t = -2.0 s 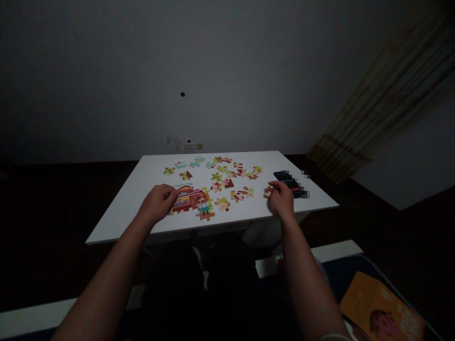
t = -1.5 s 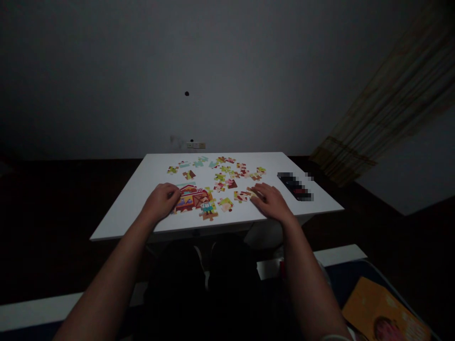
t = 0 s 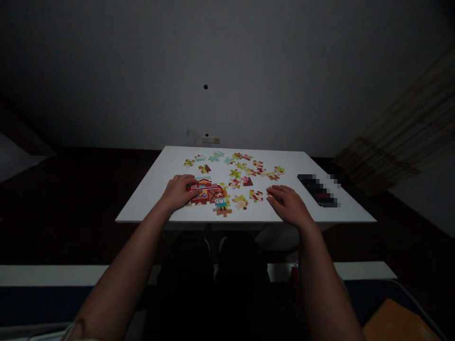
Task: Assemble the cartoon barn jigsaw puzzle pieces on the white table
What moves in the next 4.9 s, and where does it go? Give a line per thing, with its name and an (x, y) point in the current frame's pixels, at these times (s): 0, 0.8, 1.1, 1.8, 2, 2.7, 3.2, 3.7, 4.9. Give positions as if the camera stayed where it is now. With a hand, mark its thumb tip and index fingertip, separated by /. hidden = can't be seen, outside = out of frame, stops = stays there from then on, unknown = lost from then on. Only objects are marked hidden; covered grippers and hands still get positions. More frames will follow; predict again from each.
yellow-green and cream puzzle piece: (240, 202) (240, 202) (240, 202) (240, 202) (240, 202) (240, 202) (240, 202) (240, 202) (224, 218)
left hand: (200, 190)/(199, 183) (197, 187)/(198, 182) (199, 187)/(199, 180) (198, 188)/(201, 181) (198, 188)/(201, 181) (196, 191)/(202, 180) (197, 190)/(201, 180) (197, 186)/(200, 181) (182, 185)/(189, 184)
right hand: (272, 198)/(267, 190) (271, 199)/(266, 191) (269, 201)/(265, 191) (270, 200)/(267, 190) (270, 199)/(267, 189) (270, 195)/(267, 185) (270, 195)/(268, 186) (269, 202)/(262, 194) (232, 228)/(227, 222)

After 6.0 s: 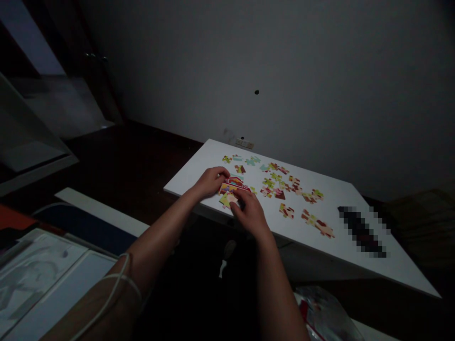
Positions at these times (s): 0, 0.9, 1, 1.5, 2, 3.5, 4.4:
left hand: (224, 177)/(230, 177) (221, 214)/(225, 202) (221, 215)/(225, 202) (220, 216)/(227, 202) (218, 218)/(225, 203) (219, 214)/(222, 202) (222, 213)/(220, 200)
right hand: (235, 203)/(234, 191) (234, 204)/(231, 195) (234, 204)/(231, 195) (234, 204)/(231, 195) (235, 203)/(232, 196) (279, 234)/(281, 222) (287, 240)/(292, 227)

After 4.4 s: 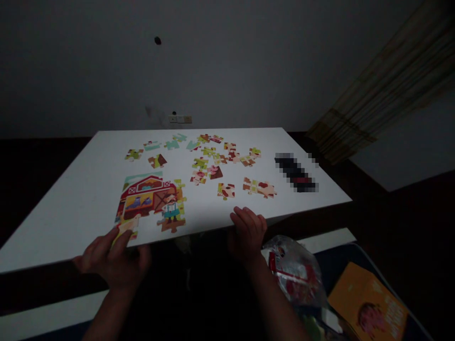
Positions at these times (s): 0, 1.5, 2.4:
left hand: (148, 240)/(129, 232) (144, 242)/(135, 239) (130, 257)/(111, 237)
right hand: (234, 229)/(233, 216) (229, 230)/(229, 218) (231, 221)/(228, 217)

